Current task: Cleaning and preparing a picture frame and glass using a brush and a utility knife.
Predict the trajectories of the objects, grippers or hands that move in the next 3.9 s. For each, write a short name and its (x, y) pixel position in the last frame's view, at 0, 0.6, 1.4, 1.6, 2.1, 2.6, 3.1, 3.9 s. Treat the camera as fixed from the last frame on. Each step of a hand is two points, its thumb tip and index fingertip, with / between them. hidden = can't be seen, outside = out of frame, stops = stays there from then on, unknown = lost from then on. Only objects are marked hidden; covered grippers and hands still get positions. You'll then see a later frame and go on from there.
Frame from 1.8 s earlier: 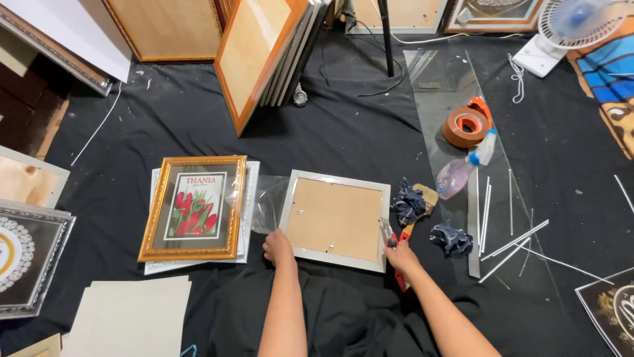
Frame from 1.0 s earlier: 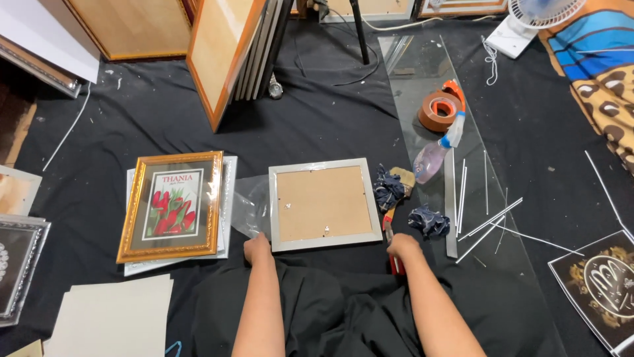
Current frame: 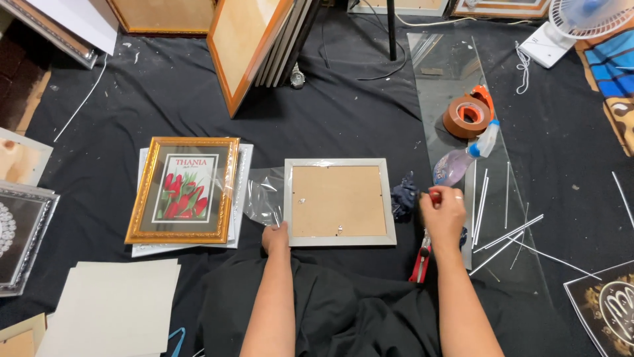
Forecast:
paintbrush with red-tipped wooden handle: (435, 197) (310, 221) (314, 219) (337, 206) (403, 200) (379, 192) (347, 171) (364, 154)
right hand: (426, 197)/(432, 193) (313, 215)/(314, 214) (313, 213)/(316, 214) (333, 206)/(333, 205) (399, 201)/(402, 202) (381, 184)/(385, 184) (349, 166)/(350, 166) (360, 149)/(364, 152)

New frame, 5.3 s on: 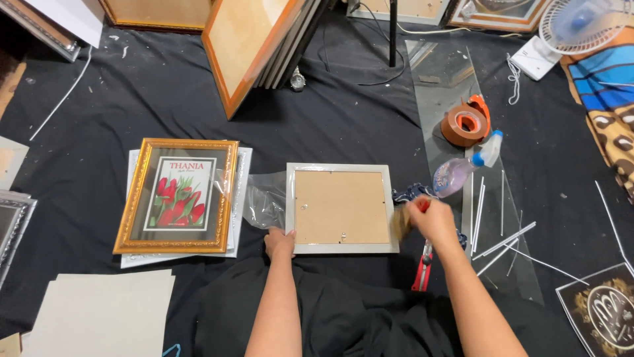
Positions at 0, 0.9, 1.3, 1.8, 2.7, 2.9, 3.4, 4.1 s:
paintbrush with red-tipped wooden handle: (409, 215) (311, 170) (311, 217) (326, 231) (370, 205) (364, 188) (384, 173) (402, 176)
left hand: (292, 230)/(284, 235) (293, 230)/(284, 234) (282, 225)/(282, 232) (280, 221)/(280, 233) (306, 228)/(273, 230) (315, 234)/(270, 225) stops
right hand: (408, 206)/(410, 211) (310, 166)/(310, 166) (312, 215)/(312, 216) (328, 224)/(329, 225) (375, 202)/(377, 198) (363, 184)/(366, 184) (383, 168)/(384, 170) (403, 172)/(403, 171)

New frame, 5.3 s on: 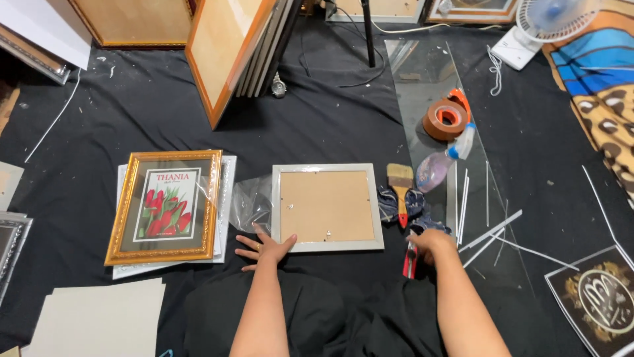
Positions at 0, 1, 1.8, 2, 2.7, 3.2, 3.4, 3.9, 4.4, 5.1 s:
red utility knife: (410, 258) (423, 296) (428, 298) (417, 266) (341, 242) (366, 257) (394, 277) (400, 281) (402, 292) (384, 260)
left hand: (298, 235)/(254, 225) (260, 226)/(224, 230) (246, 229)/(220, 226) (300, 210)/(291, 201) (317, 260)/(305, 251) (305, 258)/(292, 249) (292, 265)/(281, 255) (339, 249)/(331, 236) (295, 256)/(289, 249) (321, 235)/(316, 224)
right hand: (407, 237)/(420, 257) (433, 223)/(407, 240) (401, 261)/(410, 237) (409, 233)/(408, 227) (343, 235)/(348, 229) (364, 240)/(374, 237) (387, 245)/(397, 242) (380, 223)/(387, 217) (383, 222)/(393, 214) (368, 243)/(377, 229)

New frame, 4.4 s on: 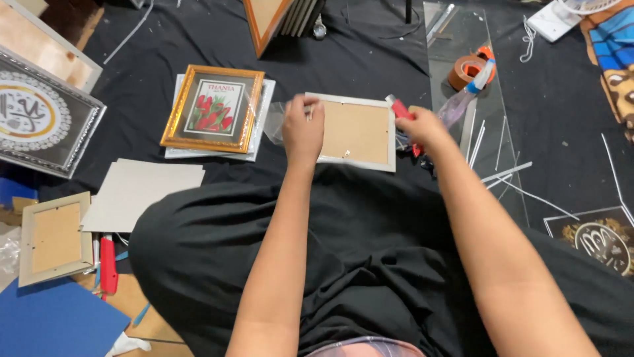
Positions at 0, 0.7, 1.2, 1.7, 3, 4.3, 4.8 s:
red utility knife: (403, 117) (389, 146) (395, 151) (390, 155) (358, 148) (360, 150) (357, 155)
left hand: (321, 107)/(316, 103) (342, 124)/(338, 116) (318, 156)/(308, 146) (318, 153)/(306, 146) (335, 162)/(319, 144) stops
right hand: (396, 120)/(406, 120) (380, 155)/(390, 147) (398, 157)/(400, 152) (393, 159)/(394, 154) (359, 146)/(360, 145) (357, 147)/(351, 154) (362, 154)/(349, 156)

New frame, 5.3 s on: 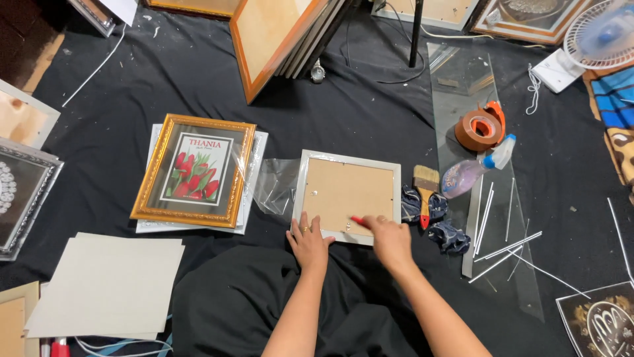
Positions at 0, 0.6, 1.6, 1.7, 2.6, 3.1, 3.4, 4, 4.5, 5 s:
red utility knife: (365, 223) (382, 218) (374, 210) (374, 210) (370, 209) (380, 209) (404, 210) (388, 226) (359, 184) (357, 174)
left hand: (333, 241)/(316, 220) (332, 241)/(316, 219) (332, 240)/(315, 219) (332, 239)/(315, 219) (332, 242)/(315, 222) (334, 239)/(316, 219) (333, 240)/(315, 220) (334, 241)/(315, 211) (351, 245)/(337, 208) (351, 246)/(337, 206)
right hand: (375, 228)/(362, 224) (375, 218)/(390, 210) (364, 199)/(385, 203) (368, 197)/(388, 203) (369, 199)/(390, 203) (385, 199)/(385, 200) (405, 199)/(405, 204) (379, 220)/(389, 215) (360, 186)/(360, 178) (359, 179)/(355, 169)

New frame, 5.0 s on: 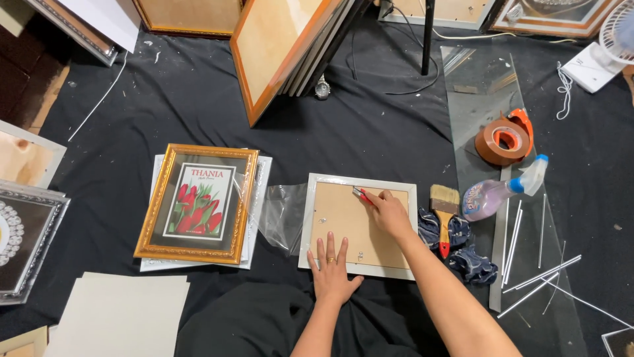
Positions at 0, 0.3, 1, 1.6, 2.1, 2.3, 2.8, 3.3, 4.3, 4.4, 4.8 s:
red utility knife: (366, 197) (364, 197) (379, 181) (365, 205) (349, 226) (342, 228) (336, 217) (330, 217) (311, 214) (317, 216) (342, 224)
left hand: (362, 277)/(345, 237) (362, 277)/(346, 237) (361, 277)/(345, 236) (363, 277)/(345, 237) (334, 256)/(314, 234) (332, 251)/(299, 231) stops
right hand: (368, 203)/(364, 191) (374, 210)/(365, 190) (383, 183)/(380, 184) (375, 211)/(363, 195) (341, 234)/(349, 225) (340, 226)/(340, 214) (339, 218)/(333, 209) (333, 219)/(330, 211) (293, 206)/(305, 214) (286, 207)/(301, 218) (341, 231)/(344, 234)

